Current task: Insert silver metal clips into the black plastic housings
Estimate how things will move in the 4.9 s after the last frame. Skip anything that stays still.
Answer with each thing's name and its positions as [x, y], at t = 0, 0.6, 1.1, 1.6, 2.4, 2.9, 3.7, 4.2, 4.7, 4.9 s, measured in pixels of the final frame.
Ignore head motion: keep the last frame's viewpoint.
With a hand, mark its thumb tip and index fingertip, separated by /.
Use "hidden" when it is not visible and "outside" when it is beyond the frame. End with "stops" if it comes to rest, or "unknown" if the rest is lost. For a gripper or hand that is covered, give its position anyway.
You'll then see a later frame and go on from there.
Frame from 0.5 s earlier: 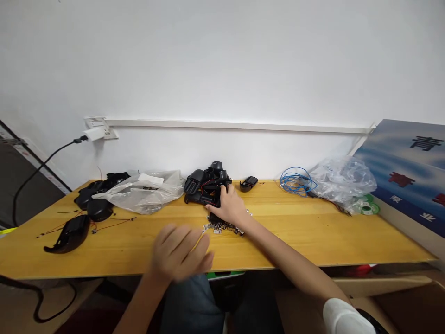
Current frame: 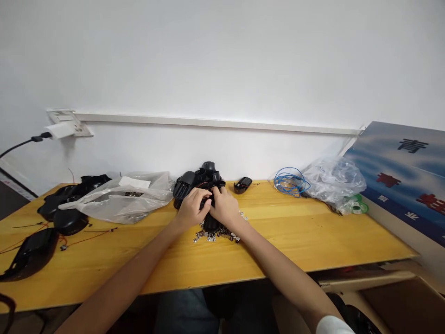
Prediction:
black plastic housing: [211, 213] [216, 196] [215, 198] [204, 190] [203, 188] [204, 188] [197, 181] [201, 185] stops
left hand: [208, 200]/[211, 196] [210, 199]/[210, 191] [217, 206]/[215, 192] [198, 187]/[210, 193] [199, 185]/[206, 184] [204, 192]/[204, 177] [202, 190]/[198, 172] [203, 189]/[203, 176] stops
right hand: [209, 202]/[213, 195] [222, 187]/[224, 185] [222, 186]/[223, 183] [217, 201]/[218, 202] [195, 224]/[193, 221] [195, 222]/[194, 222] [208, 201]/[207, 200] [206, 200]/[211, 201] stops

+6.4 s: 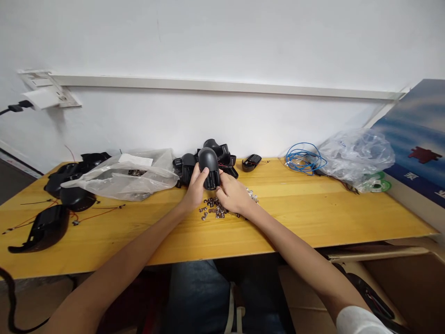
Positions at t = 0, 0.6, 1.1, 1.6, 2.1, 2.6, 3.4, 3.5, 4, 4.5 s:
black plastic housing: [209, 167] [208, 168] [203, 163] [203, 174] [204, 175] [202, 175] [204, 173] [202, 173] [222, 174] [222, 168]
left hand: [208, 167]/[211, 161] [208, 168]/[211, 165] [218, 176]/[207, 156] [224, 183]/[221, 162] [226, 187]/[226, 165] unknown
right hand: [217, 188]/[214, 177] [218, 188]/[214, 183] [223, 168]/[224, 172] [229, 176]/[217, 168] [228, 181]/[218, 167] [228, 179]/[219, 166] [228, 178]/[221, 169] [230, 173]/[224, 169] [225, 171]/[223, 166] [236, 163]/[230, 158]

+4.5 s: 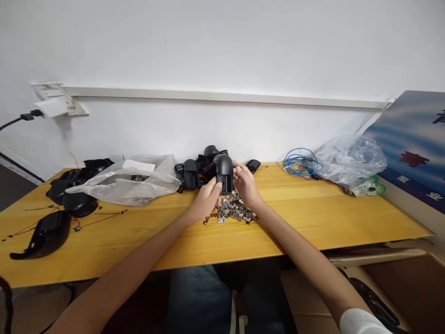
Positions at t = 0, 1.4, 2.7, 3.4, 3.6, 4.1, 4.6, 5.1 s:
black plastic housing: [224, 173] [312, 188] [315, 194] stops
black plastic housing: hidden [228, 174] [241, 170] [219, 162] [220, 164] [229, 160] [224, 156] [222, 158]
left hand: [223, 183]/[226, 186] [215, 176]/[222, 178] [219, 177]/[226, 180] [220, 178]/[220, 176] [220, 179]/[220, 176] [230, 173]/[231, 170] [226, 167]/[226, 168] [225, 168]/[225, 167]
right hand: [236, 167]/[231, 164] [301, 185]/[316, 181] [255, 156]/[246, 159] [246, 175]/[247, 176] [244, 187]/[243, 186] [238, 191]/[238, 191] [230, 190]/[233, 190] [233, 192]/[234, 194]

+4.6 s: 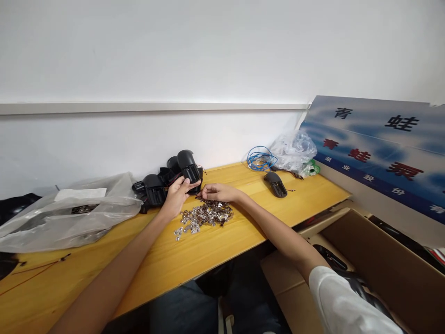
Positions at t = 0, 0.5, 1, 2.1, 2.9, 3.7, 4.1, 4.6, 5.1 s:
black plastic housing: [188, 167] [186, 169] [183, 177] [189, 175] [191, 176] stops
small silver metal clip: hidden [194, 202] [199, 192] [196, 190] [198, 191] hidden hidden hidden hidden
left hand: [191, 178]/[193, 178] [189, 180]/[192, 177] [188, 187]/[191, 187] [195, 189]/[195, 185] [196, 191]/[195, 186] stops
right hand: [200, 200]/[204, 199] [201, 202]/[204, 202] [206, 190]/[209, 192] [195, 189]/[196, 189] [196, 190]/[204, 186] [204, 192]/[204, 192] [204, 192]/[204, 187] [204, 192]/[203, 194] [208, 189]/[206, 183]

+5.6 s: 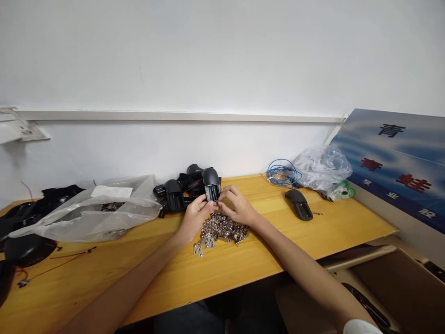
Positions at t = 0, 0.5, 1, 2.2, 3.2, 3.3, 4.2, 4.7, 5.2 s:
right hand: [221, 204]/[219, 202] [220, 202]/[218, 203] [219, 204]/[217, 205] [217, 206]/[217, 192] [221, 202]/[217, 203] [221, 202]/[217, 203] [221, 204]/[212, 201] [220, 205]/[211, 202] [218, 203]/[215, 203]

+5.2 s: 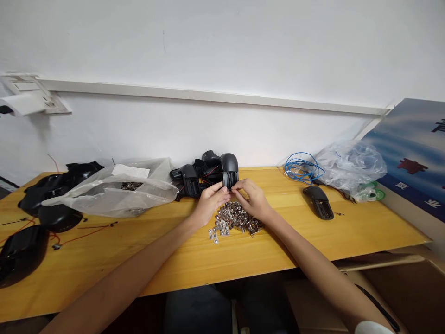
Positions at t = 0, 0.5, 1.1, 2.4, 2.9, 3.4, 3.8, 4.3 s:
black plastic housing: [230, 172] [231, 174] [223, 179] [214, 181] stops
small silver metal clip: [231, 190] [231, 191] [225, 198] [218, 204] [216, 205] [218, 204] [221, 201] [218, 204]
left hand: [229, 188]/[230, 184] [226, 190]/[227, 187] [218, 174]/[230, 186] [208, 176]/[223, 188] [206, 175]/[221, 190] [207, 176]/[221, 188] [204, 175]/[221, 184] [204, 175]/[224, 184]
right hand: [235, 191]/[232, 191] [233, 192]/[233, 190] [227, 199]/[225, 199] [222, 205]/[219, 208] [220, 207]/[216, 210] [222, 206]/[218, 208] [223, 201]/[222, 202] [220, 204]/[220, 205]

